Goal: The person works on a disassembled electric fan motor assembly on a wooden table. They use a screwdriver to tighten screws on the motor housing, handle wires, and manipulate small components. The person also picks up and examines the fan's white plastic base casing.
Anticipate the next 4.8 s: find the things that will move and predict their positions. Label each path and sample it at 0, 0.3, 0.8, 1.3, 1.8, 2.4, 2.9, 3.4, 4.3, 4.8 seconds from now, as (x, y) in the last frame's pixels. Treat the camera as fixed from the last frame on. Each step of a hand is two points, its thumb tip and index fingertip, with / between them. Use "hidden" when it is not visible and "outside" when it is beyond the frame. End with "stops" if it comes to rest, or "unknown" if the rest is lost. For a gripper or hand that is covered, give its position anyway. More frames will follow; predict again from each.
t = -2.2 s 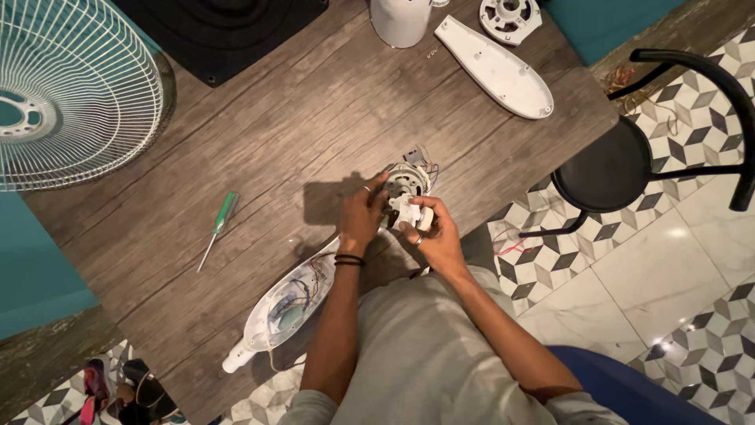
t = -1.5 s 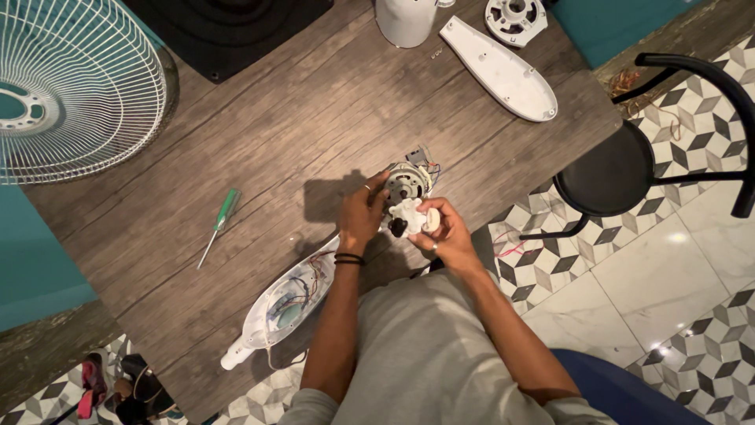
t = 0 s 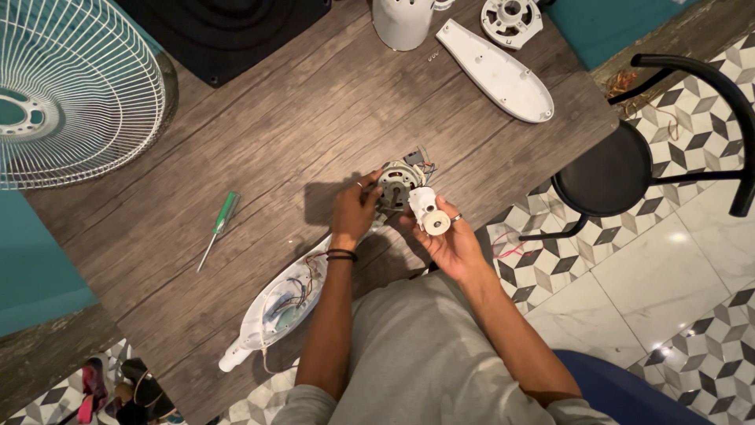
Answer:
white plastic gearbox: (429, 210) (419, 212) (419, 208) (415, 218) (402, 217) (407, 209) (412, 196) (378, 214) (385, 206) (424, 201)
right hand: (442, 197)/(418, 200) (433, 205)/(426, 192) (416, 229)/(428, 213) (425, 230)/(421, 197) (398, 238)/(411, 193) (418, 205)/(408, 196) (402, 222)/(425, 173) (376, 232)/(379, 195) (386, 220)/(390, 190) (406, 211)/(441, 187)

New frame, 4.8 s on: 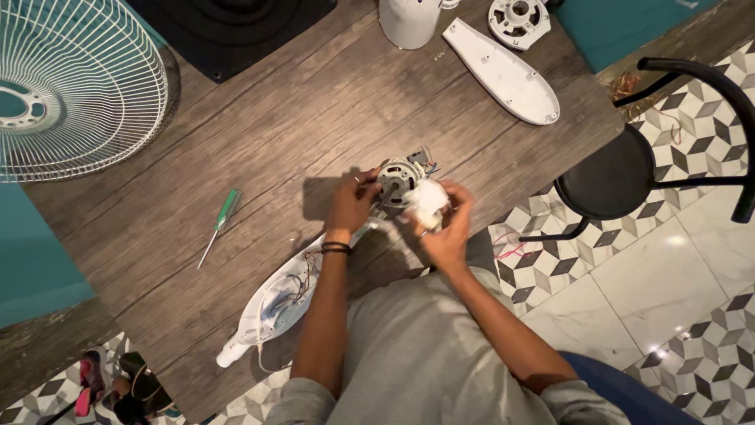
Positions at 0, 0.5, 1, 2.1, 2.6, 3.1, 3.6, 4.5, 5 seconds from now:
white plastic gearbox: (428, 203) (439, 202) (445, 202) (440, 196) (455, 195) (456, 193) (415, 210) stops
round metal fan motor with wires: (399, 183) (380, 171) (384, 168) (393, 187) (408, 195) stops
white fan column with blue control panel: (281, 299) (281, 299) (298, 292) (288, 304) (292, 313) stops
left hand: (378, 185)/(376, 170) (356, 171)/(357, 166) (408, 184)/(364, 172) (377, 166)/(366, 195) (386, 172)/(399, 186) (393, 176)/(408, 197) (391, 177)/(403, 199) (391, 177)/(404, 193) (387, 176)/(403, 201)
right hand: (410, 213)/(445, 189) (434, 202)/(448, 195) (437, 203)/(457, 197) (424, 213)/(453, 185) (440, 211)/(469, 180) (456, 203)/(458, 175) (404, 229)/(417, 186) (407, 233)/(422, 179) (423, 230)/(428, 183)

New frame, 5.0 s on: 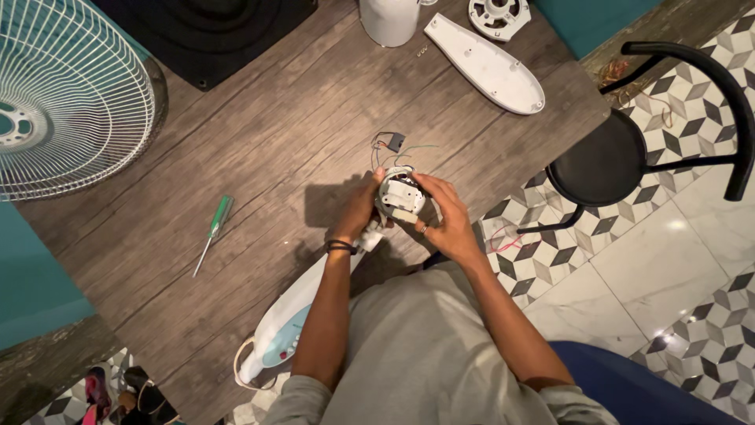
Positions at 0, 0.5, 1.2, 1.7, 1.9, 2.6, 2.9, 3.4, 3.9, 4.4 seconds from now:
left hand: (377, 172)/(395, 195) (402, 218)/(375, 182) (385, 208)/(387, 174) (378, 189)/(376, 165) (385, 205)/(376, 176) (392, 208)/(381, 191) stops
right hand: (416, 224)/(417, 175) (414, 219)/(417, 176) (402, 220)/(416, 170) (401, 217)/(421, 187) (402, 216)/(421, 183) (402, 218)/(417, 178) (402, 218)/(416, 177) (400, 212)/(412, 179) (400, 215)/(410, 181) (404, 220)/(413, 180)

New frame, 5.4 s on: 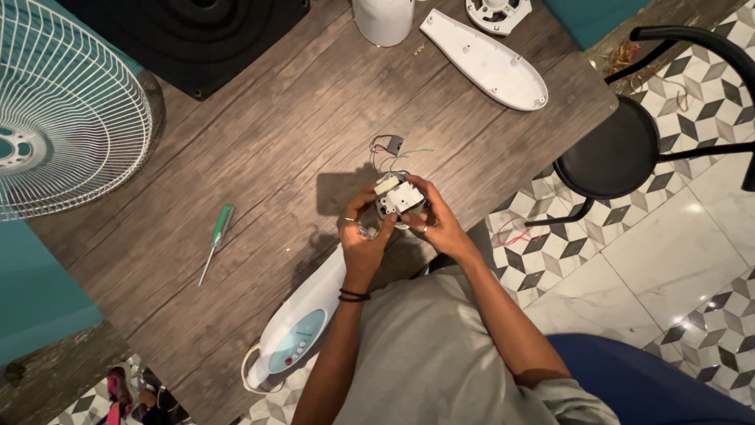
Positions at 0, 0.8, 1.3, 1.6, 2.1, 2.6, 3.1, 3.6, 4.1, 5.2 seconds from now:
white plastic gearbox: (399, 196) (401, 192) (398, 195) (401, 203) (404, 202) (410, 191) (417, 197) (420, 199) (421, 202) (432, 209)
round metal fan motor with wires: (400, 199) (398, 195) (396, 195) (398, 200) (401, 200) (406, 194) (412, 202) (415, 203) (416, 205) (419, 209)
white fan column with blue control panel: (298, 321) (298, 321) (298, 321) (298, 321) (298, 321) (352, 278) (306, 335) (312, 328) stops
left hand: (393, 216)/(374, 198) (361, 161)/(360, 156) (418, 67)/(418, 58) (426, 64)/(421, 52) (420, 61)/(418, 58) (364, 154)/(360, 149) (386, 209)/(384, 201) (391, 218)/(389, 209) (394, 226)/(390, 218) (392, 221)/(386, 216)
right hand: (401, 220)/(407, 179) (401, 218)/(408, 177) (399, 217)/(405, 180) (402, 221)/(407, 187) (406, 223)/(411, 185) (417, 218)/(417, 177) (418, 219)/(425, 180) (419, 224)/(426, 184) (418, 229)/(426, 184) (424, 229)/(433, 195)

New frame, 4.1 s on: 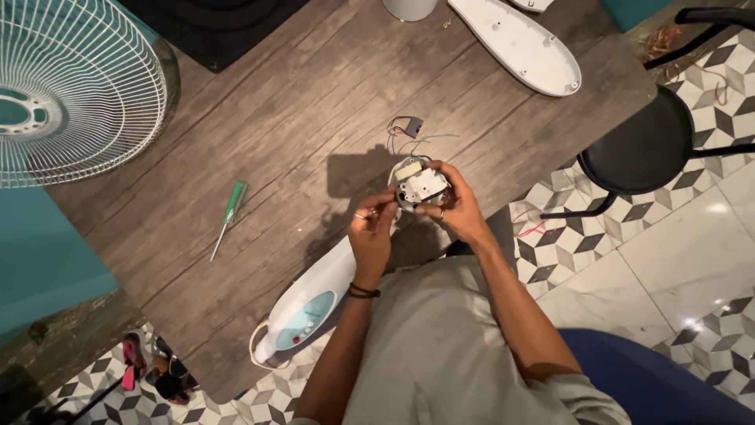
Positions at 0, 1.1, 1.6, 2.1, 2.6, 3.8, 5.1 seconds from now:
white plastic gearbox: (422, 183) (433, 191) (437, 185) (446, 175) (424, 181) (412, 179) (436, 190)
left hand: (393, 207)/(389, 198) (391, 202)/(385, 197) (393, 197)/(391, 189) (388, 193)/(387, 185) (387, 196)/(381, 188) (382, 196)/(376, 192) (441, 212)/(423, 175)
right hand: (417, 211)/(428, 165) (424, 211)/(435, 176) (430, 205)/(441, 175) (442, 192)/(447, 167) (411, 202)/(428, 171) (412, 213)/(429, 186) (439, 201)/(446, 160)

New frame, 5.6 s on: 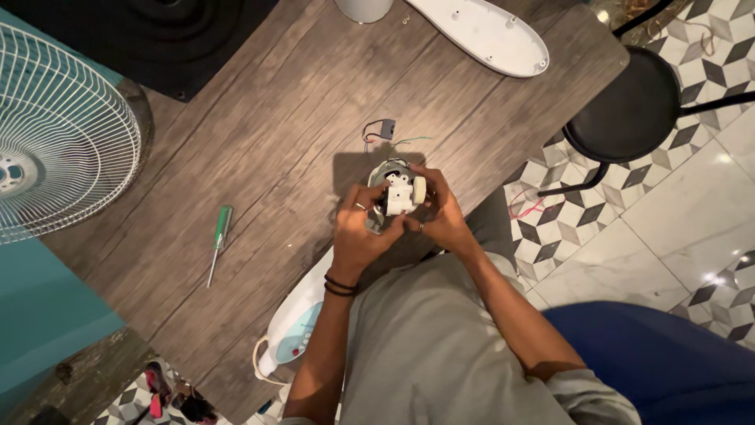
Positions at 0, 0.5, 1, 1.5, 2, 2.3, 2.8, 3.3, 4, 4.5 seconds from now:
white plastic gearbox: (403, 194) (402, 192) (397, 187) (397, 189) (395, 186) (394, 180) (389, 181) (383, 185) (389, 193) (390, 191)
white fan column with blue control panel: (298, 316) (298, 316) (293, 321) (288, 328) (289, 333) (302, 324) (300, 327) (296, 329) (301, 324) (301, 324)
left hand: (402, 216)/(386, 187) (409, 213)/(385, 194) (399, 217)/(378, 185) (388, 218)/(375, 183) (387, 214)/(373, 183) (413, 229)/(385, 214) (394, 217)/(376, 206) (376, 209)/(354, 181) (398, 220)/(376, 223) (380, 217)/(363, 194)

